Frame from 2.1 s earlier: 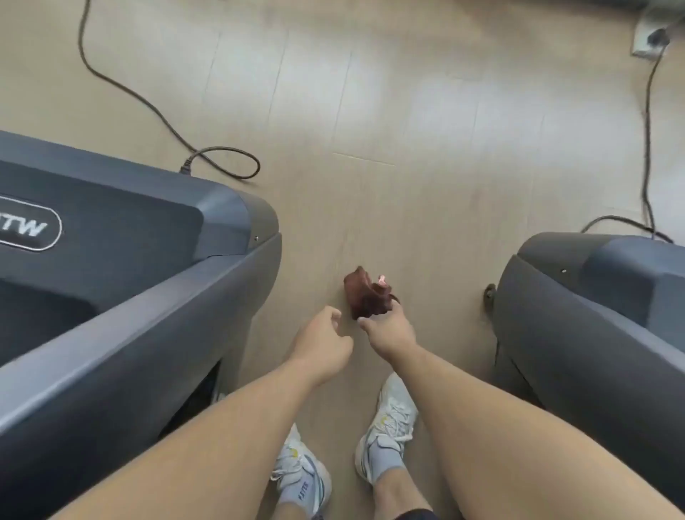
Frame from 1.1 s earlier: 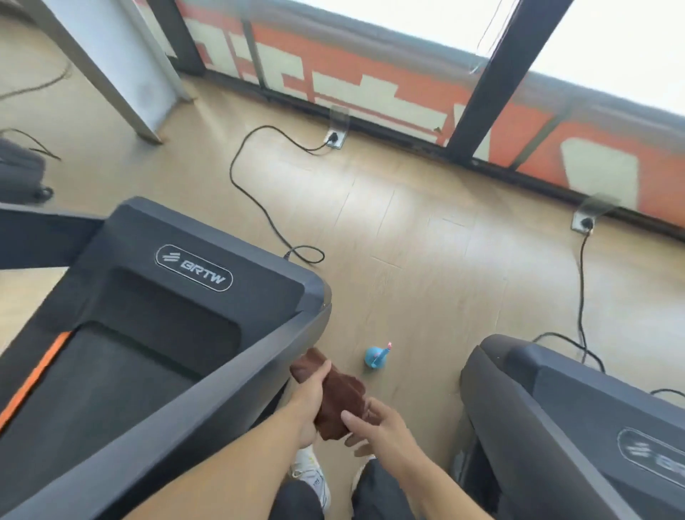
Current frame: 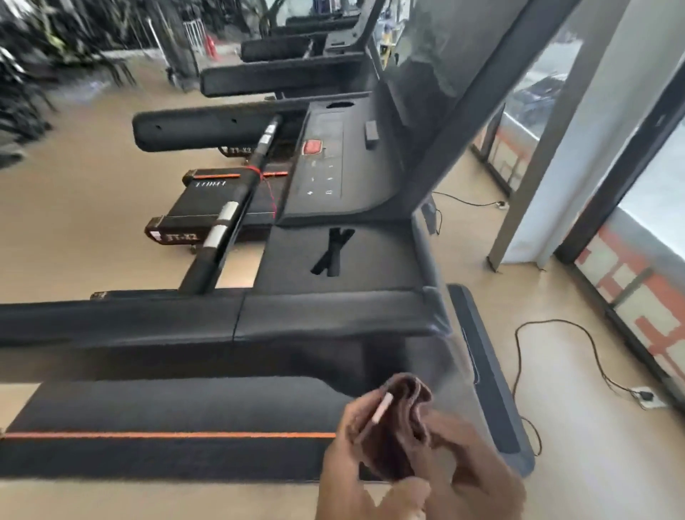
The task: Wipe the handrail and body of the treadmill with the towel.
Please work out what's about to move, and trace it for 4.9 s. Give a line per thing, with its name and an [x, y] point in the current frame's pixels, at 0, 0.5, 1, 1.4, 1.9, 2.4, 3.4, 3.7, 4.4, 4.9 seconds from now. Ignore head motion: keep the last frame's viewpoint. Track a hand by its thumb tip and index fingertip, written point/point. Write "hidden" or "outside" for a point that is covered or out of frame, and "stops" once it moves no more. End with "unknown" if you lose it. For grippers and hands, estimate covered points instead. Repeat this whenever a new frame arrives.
brown towel: [398, 429] [225, 303] [301, 312] [372, 317] [268, 320] [340, 322] [249, 322] [162, 328] [70, 338] [101, 330]
left hand: [427, 469]/[415, 409] [190, 243]/[208, 243] [244, 259]/[246, 210] [256, 258]/[265, 216] [213, 225]/[230, 189] [198, 245]/[218, 212] [83, 261]/[102, 235] outside outside outside
right hand: [386, 428]/[390, 430] [297, 213]/[260, 182] [274, 264]/[283, 239] [346, 251]/[362, 221] [194, 288]/[214, 267] [312, 276]/[331, 244] [189, 302]/[205, 285] [89, 318]/[114, 290] [33, 300]/[70, 295] [51, 303]/[85, 297]

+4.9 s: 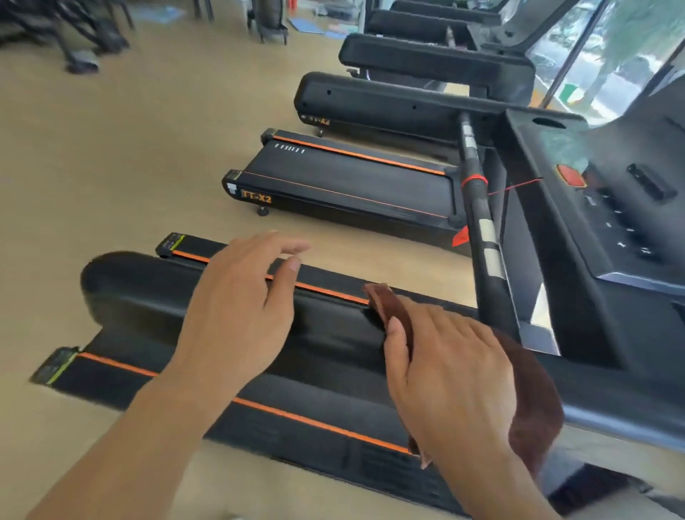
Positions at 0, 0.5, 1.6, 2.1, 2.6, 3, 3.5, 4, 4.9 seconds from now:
brown towel: [471, 375] [287, 322] [135, 265] [209, 284] [156, 248] [153, 253] [314, 306] [515, 355] [192, 258]
left hand: [293, 258]/[310, 243] [86, 245]/[119, 222] [149, 190]/[160, 195] [213, 221]/[220, 228] [158, 148]/[157, 156] [138, 192]/[156, 212] [273, 239]/[301, 242] [323, 249]/[360, 254] [122, 175]/[135, 180]
right hand: [404, 321]/[402, 312] [200, 287]/[227, 262] [99, 238]/[114, 263] [227, 244]/[227, 285] [173, 225]/[185, 243] [168, 232]/[145, 287] [305, 296]/[350, 343] [533, 327]/[617, 422] [177, 256]/[190, 284]

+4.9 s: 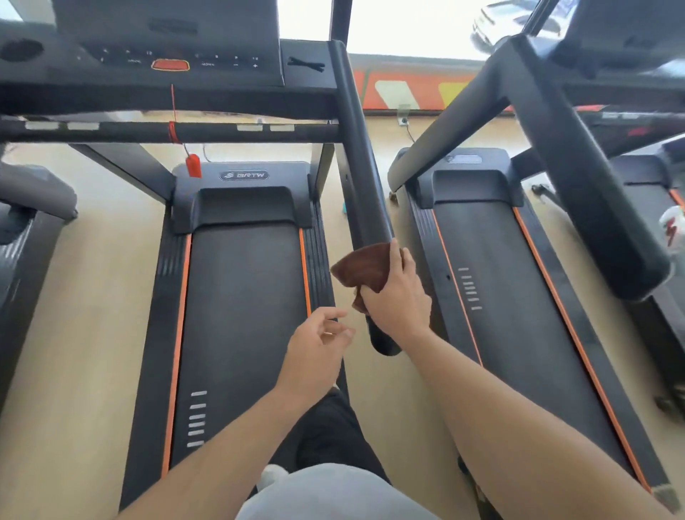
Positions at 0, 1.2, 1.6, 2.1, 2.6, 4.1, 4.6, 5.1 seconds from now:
brown towel: [366, 271] [352, 188] [337, 108] [364, 90] [245, 83] [204, 145] [239, 154] [244, 140]
left hand: [351, 330]/[351, 314] [339, 235]/[342, 223] [327, 178]/[330, 167] [338, 95]/[335, 101] [236, 73]/[222, 69] [133, 104]/[144, 100] [166, 104]/[174, 106] [128, 103]/[147, 103]
right hand: [365, 286]/[394, 240] [348, 183]/[378, 161] [341, 101]/[364, 95] [367, 65]/[356, 91] [240, 97]/[252, 96] [191, 149]/[196, 136] [234, 157]/[235, 145] [236, 136]/[244, 129]

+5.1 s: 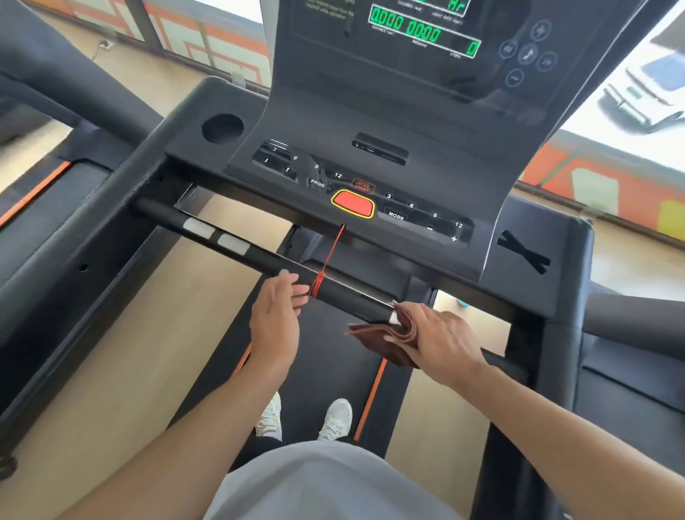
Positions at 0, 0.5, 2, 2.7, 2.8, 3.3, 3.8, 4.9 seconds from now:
brown towel: [391, 336] [331, 303] [334, 309] [474, 362] [457, 361] [298, 357] [212, 295] [167, 224]
left hand: [280, 275]/[300, 277] [271, 281]/[291, 288] [280, 289]/[301, 302] [396, 330]/[400, 338] [410, 333]/[415, 349] [293, 309]/[307, 312] [215, 261]/[221, 255] [138, 298]/[137, 295]
right hand: [384, 336]/[398, 311] [328, 264]/[340, 290] [325, 280]/[340, 283] [485, 366]/[472, 347] [464, 378]/[446, 347] [316, 351]/[322, 319] [240, 255]/[242, 255] [154, 186]/[179, 204]

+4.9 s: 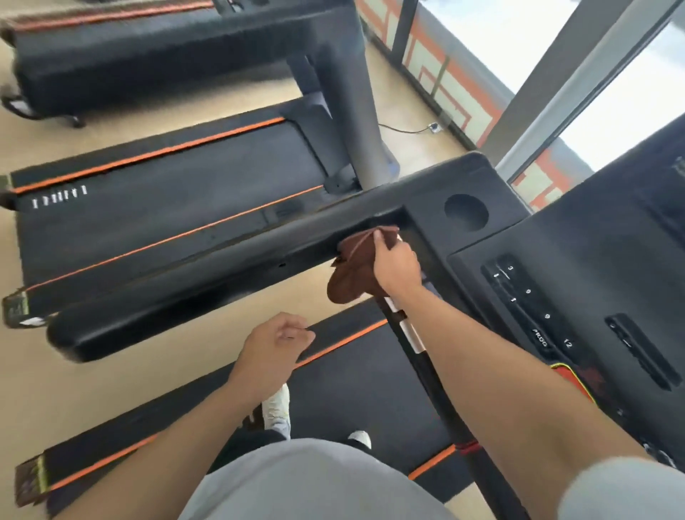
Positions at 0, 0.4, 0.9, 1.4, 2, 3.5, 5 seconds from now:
brown towel: [361, 265] [374, 307] [424, 395] [409, 354] [356, 273] [425, 386] [53, 369]
left hand: [310, 332]/[310, 328] [321, 375]/[321, 368] [407, 427]/[408, 421] [376, 361]/[375, 355] [312, 327]/[313, 324] [404, 420]/[390, 397] [10, 352]/[25, 341]
right hand: [377, 231]/[379, 252] [364, 303]/[370, 304] [416, 401]/[419, 386] [404, 361]/[427, 306] [359, 241]/[373, 252] [419, 397]/[445, 363] [61, 354]/[57, 342]

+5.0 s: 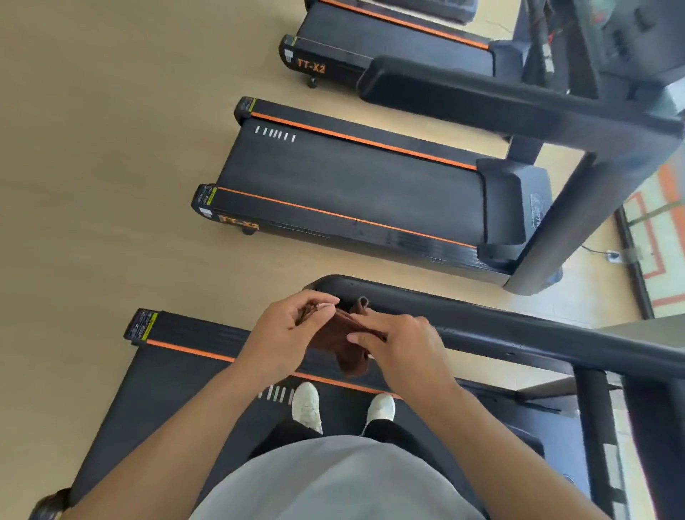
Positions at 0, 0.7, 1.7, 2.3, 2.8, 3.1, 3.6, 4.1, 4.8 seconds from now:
brown towel: [342, 336] [334, 302] [369, 316] [456, 335] [310, 315] [321, 311] [553, 355] [448, 334] [489, 328]
left hand: [330, 306]/[339, 302] [288, 271]/[284, 258] [367, 336]/[353, 269] [435, 358]/[434, 311] [303, 344]/[279, 306] [318, 335]/[297, 291] [518, 371]/[523, 319] [433, 354]/[417, 307] [483, 353]/[490, 302]
right hand: [352, 327]/[346, 311] [332, 309]/[354, 264] [384, 328]/[378, 273] [451, 357]/[456, 303] [316, 322]/[308, 287] [325, 324]/[317, 278] [549, 367]/[574, 320] [440, 359]/[455, 301] [490, 343]/[501, 303]

